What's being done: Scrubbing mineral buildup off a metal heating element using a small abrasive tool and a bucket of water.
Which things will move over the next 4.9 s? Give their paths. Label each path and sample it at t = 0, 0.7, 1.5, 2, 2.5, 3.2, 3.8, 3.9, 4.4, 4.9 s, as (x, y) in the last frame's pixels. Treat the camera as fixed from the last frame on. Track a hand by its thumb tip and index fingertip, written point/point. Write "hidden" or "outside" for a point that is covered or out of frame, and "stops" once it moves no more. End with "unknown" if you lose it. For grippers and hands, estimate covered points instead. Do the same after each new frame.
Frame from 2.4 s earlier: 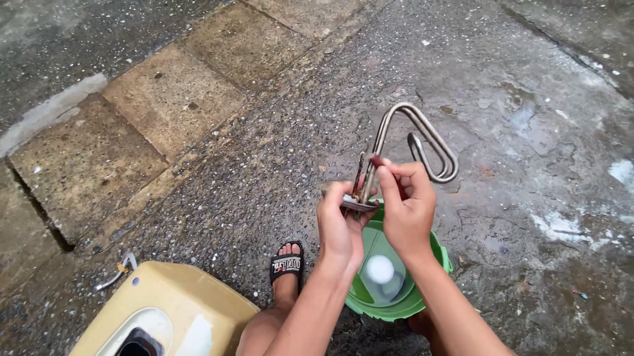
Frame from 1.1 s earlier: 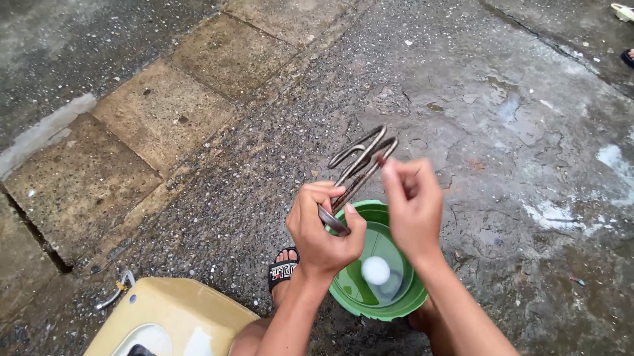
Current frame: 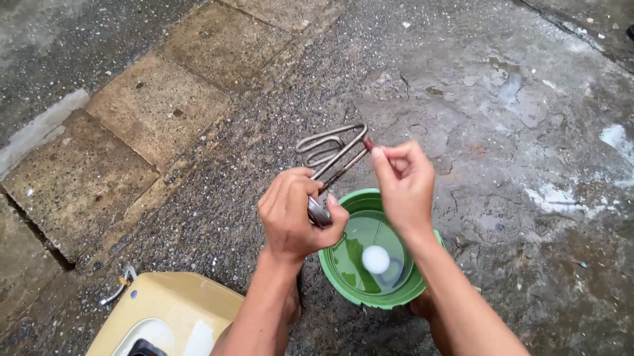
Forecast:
metal heating element: (335, 163) (330, 165) (338, 162) (361, 203) (345, 187) (356, 164) (348, 181) (350, 181) (336, 146) (334, 150)
small reddish-brown abrasive stick: (371, 147) (346, 171) (408, 145) (390, 161) (456, 154) (407, 158) (382, 151) (378, 148) (374, 206) (349, 191)
left hand: (327, 194)/(317, 200) (308, 186)/(295, 203) (291, 186)/(289, 193) (350, 219)/(363, 197) (339, 185)/(343, 158) (377, 189)/(363, 158) (346, 200)/(353, 182) (359, 208)/(361, 171) (347, 186)/(330, 131) (336, 174)/(330, 128)
right hand: (377, 154)/(377, 158) (352, 171)/(357, 181) (417, 149)/(408, 143) (394, 163)/(393, 160) (462, 145)/(454, 146) (413, 156)/(405, 155) (389, 151)/(387, 145) (377, 153)/(377, 144) (350, 203)/(353, 198) (351, 196)/(357, 197)

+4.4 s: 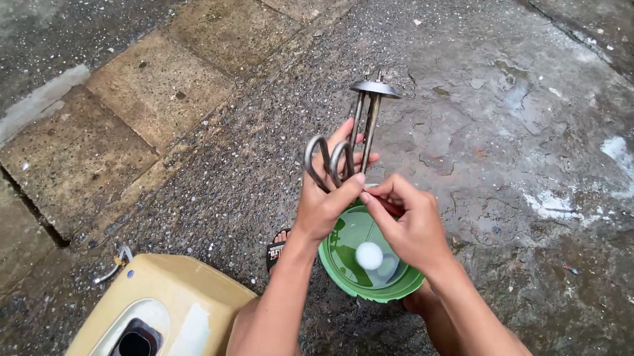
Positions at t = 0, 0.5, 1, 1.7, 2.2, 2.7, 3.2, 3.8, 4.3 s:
metal heating element: (354, 140) (351, 144) (349, 145) (357, 148) (374, 145) (382, 150) (386, 149) (386, 140) (363, 128)
small reddish-brown abrasive stick: (386, 204) (362, 187) (366, 191) (379, 157) (391, 192) hidden hidden hidden (375, 181)
left hand: (362, 182)/(348, 125) (352, 168)/(348, 122) (335, 168)/(352, 126) (346, 180)/(356, 131) (377, 205)/(365, 127) (389, 201)/(368, 129) (386, 205)/(371, 130) (386, 197)/(373, 125) (373, 189)/(355, 117)
right hand: (362, 198)/(366, 194) (364, 192)/(369, 193) (365, 197)/(372, 200) (377, 162)/(385, 163) (365, 181)/(375, 190) (371, 194)/(373, 197) (372, 202)/(371, 195) (369, 187)/(375, 187) (372, 178)/(373, 179)

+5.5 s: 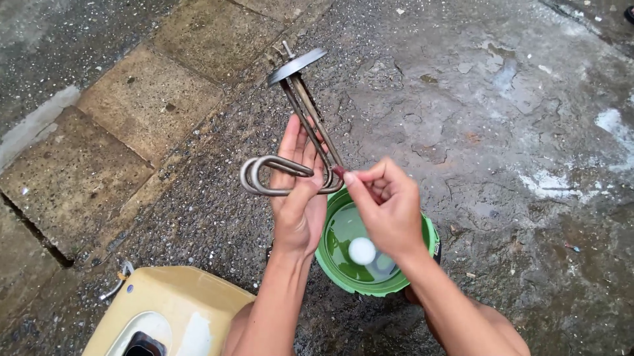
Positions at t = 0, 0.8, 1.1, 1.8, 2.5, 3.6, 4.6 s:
metal heating element: (302, 133) (295, 137) (296, 141) (301, 153) (310, 166) (309, 141) (311, 139)
small reddish-brown abrasive stick: (342, 174) (341, 167) (337, 189) (351, 179) (368, 166) (355, 183) hidden
left hand: (324, 181)/(294, 118) (312, 174)/(288, 120) (310, 171)/(294, 129) (302, 163)/(300, 142) (299, 154)/(309, 160) (325, 171)/(306, 167) (332, 172)/(311, 163)
right hand: (348, 178)/(354, 181) (346, 173)/(352, 180) (330, 183)/(339, 190) (344, 172)/(350, 179) (365, 160)/(369, 162) (355, 184)/(360, 188) (356, 174)/(360, 177)

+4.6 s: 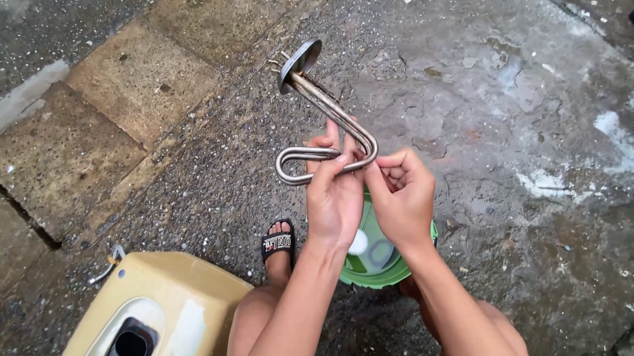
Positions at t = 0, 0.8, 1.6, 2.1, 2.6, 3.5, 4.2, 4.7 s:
metal heating element: (327, 124) (342, 129) (342, 158) (319, 144) (324, 142) (326, 148) (329, 154) (315, 148)
small reddish-brown abrasive stick: hidden (404, 171) (425, 169) (383, 167) (397, 158) (388, 179) (380, 165) (376, 180)
left hand: (346, 159)/(325, 148) (337, 214)/(347, 135) (377, 221)/(380, 159) (341, 145)/(359, 151) (342, 149)/(356, 165) (346, 152)/(353, 171) (340, 147)/(357, 171) (335, 153)/(351, 156)
right hand: (369, 163)/(373, 165) (385, 154)/(394, 159) (410, 149)/(421, 146) (374, 163)/(379, 162) (387, 150)/(392, 150) (374, 178)/(379, 178) (381, 161)/(383, 166) (371, 179)/(370, 179)

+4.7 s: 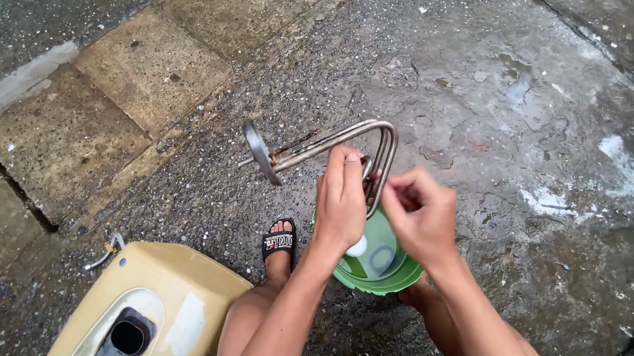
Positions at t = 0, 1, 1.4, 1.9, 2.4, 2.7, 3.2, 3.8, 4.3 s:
metal heating element: (332, 150) (322, 158) (297, 159) (314, 162) (393, 148) (390, 184) (382, 177) (365, 149) (371, 150)
small reddish-brown abrasive stick: (388, 186) (412, 166) (409, 164) (368, 192) (423, 177) (419, 178) (414, 180) (407, 183) (413, 176)
left hand: (353, 156)/(367, 161) (343, 150)/(361, 151) (331, 141)/(333, 143) (332, 146)/(325, 150) (350, 165)/(348, 139) (361, 165)/(377, 182) (366, 165)/(387, 192) (358, 148)/(383, 161) (365, 166)/(368, 166)
right hand: (383, 185)/(383, 185) (416, 167)/(417, 165) (418, 168)/(399, 175) (365, 193)/(358, 198) (418, 179)/(407, 187) (418, 184)/(410, 189) (411, 177)/(398, 179) (401, 182)/(403, 171) (399, 170)/(400, 169)

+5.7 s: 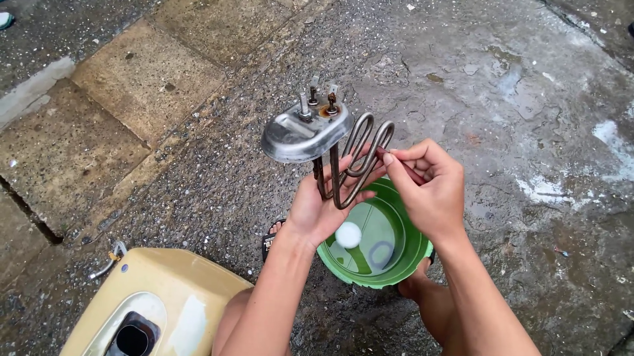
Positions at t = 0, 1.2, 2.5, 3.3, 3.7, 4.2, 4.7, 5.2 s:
metal heating element: (332, 153) (376, 210) (305, 203) (302, 189) (298, 174) (304, 181) (355, 182) (326, 170)
small reddish-brown abrasive stick: (401, 166) (366, 194) (355, 195) (364, 184) (379, 172) (373, 189) (377, 190) (381, 192)
left hand: (343, 158)/(369, 147) (383, 167)/(383, 135) (329, 151)/(336, 126) (323, 142)/(335, 124) (327, 141)/(349, 133) (331, 145)/(352, 136) (347, 160)/(353, 154) (352, 160)/(367, 166)
right hand: (386, 158)/(390, 154) (371, 193)/(376, 193) (352, 192)/(353, 192) (355, 176)/(360, 182) (361, 166)/(367, 165) (357, 187)/(365, 188) (360, 194)/(369, 195) (364, 192)/(365, 188)

